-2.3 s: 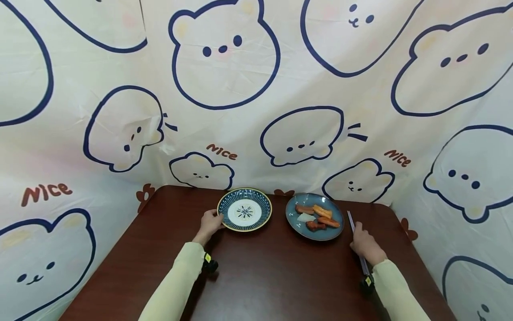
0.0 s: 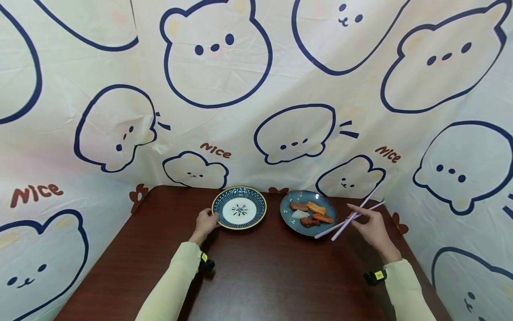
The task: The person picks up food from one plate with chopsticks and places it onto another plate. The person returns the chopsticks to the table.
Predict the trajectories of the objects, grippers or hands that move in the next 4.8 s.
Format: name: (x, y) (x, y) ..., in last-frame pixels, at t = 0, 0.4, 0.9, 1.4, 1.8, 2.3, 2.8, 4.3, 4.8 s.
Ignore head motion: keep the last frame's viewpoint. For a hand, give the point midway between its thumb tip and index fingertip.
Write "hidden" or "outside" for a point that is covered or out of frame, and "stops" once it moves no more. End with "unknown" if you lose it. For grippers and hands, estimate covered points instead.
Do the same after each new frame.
pair of lavender chopsticks: (354, 216) (351, 220) (364, 220) (354, 209) (345, 203) (335, 207) (335, 208) (333, 215) (334, 213)
right hand: (343, 213) (343, 218) (343, 207) (337, 206) (328, 208) (327, 207) (325, 208) (319, 220) (317, 216)

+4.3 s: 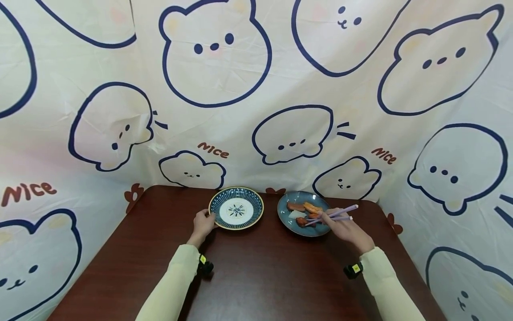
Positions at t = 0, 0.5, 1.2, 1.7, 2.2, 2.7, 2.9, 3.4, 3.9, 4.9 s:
pair of lavender chopsticks: (330, 216) (331, 214) (324, 218) (325, 216) (320, 223) (327, 217) (327, 216) (324, 216) (321, 215) (317, 215)
right hand: (316, 221) (315, 216) (302, 221) (303, 218) (298, 227) (304, 214) (306, 214) (303, 216) (300, 216) (305, 220)

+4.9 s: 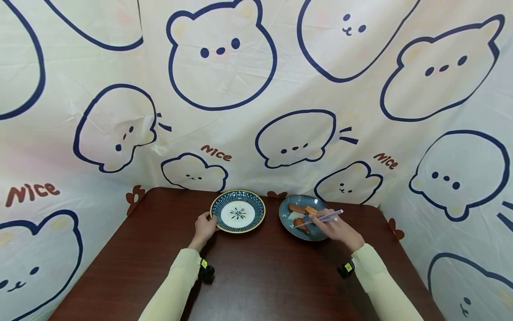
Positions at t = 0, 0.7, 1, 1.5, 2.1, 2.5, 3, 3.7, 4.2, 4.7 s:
pair of lavender chopsticks: (320, 219) (320, 223) (320, 224) (320, 226) (321, 226) (320, 225) hidden hidden (308, 220) (300, 221)
brown chicken drumstick: (301, 224) (299, 223) (299, 222) (299, 222) (297, 218) (295, 214) hidden hidden (282, 207) (274, 207)

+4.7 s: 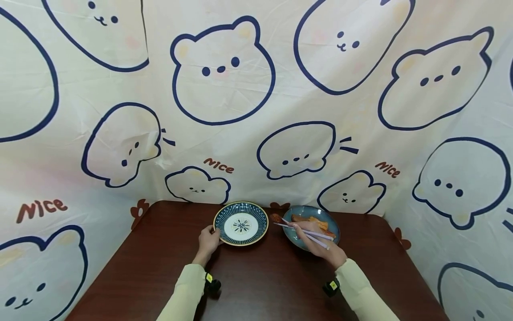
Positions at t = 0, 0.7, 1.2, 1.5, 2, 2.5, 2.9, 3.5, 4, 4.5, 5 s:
pair of lavender chopsticks: (304, 232) (294, 234) (287, 236) (284, 237) (282, 237) (281, 237) (279, 237) (278, 238) (281, 235) (297, 233) (318, 230)
brown chicken drumstick: (277, 218) (267, 220) (260, 223) (258, 225) (257, 225) (257, 225) (257, 229) (255, 227) stops
right hand: (288, 235) (279, 236) (272, 238) (267, 238) (265, 236) (263, 235) (262, 236) (261, 237) (266, 237) (282, 235) (301, 231)

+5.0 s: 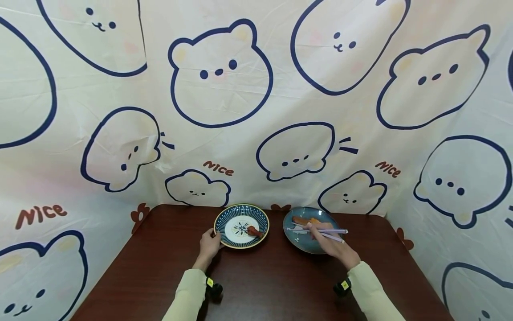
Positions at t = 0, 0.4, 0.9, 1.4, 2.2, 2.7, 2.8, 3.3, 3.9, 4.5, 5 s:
pair of lavender chopsticks: (319, 231) (325, 232) (322, 233) (325, 230) (322, 233) (323, 234) (323, 235) (326, 238) (321, 236) stops

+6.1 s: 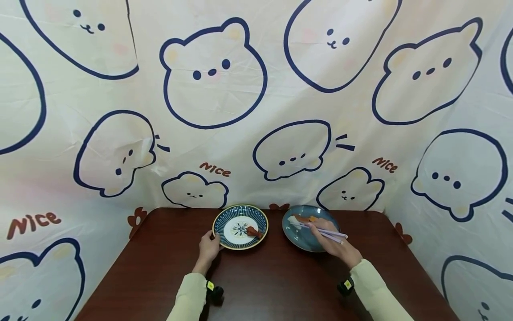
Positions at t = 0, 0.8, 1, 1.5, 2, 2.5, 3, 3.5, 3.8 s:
pair of lavender chopsticks: (321, 231) (318, 229) (316, 228) (309, 232) (301, 233) (296, 234) (289, 237) (282, 240) (279, 241)
white dumpling: (294, 221) (287, 218) (286, 218) (279, 222) (271, 225) (265, 226) (258, 230) (251, 232) (248, 237)
right hand: (301, 228) (295, 224) (294, 224) (289, 231) (281, 233) (276, 234) (268, 237) (263, 241) (261, 242)

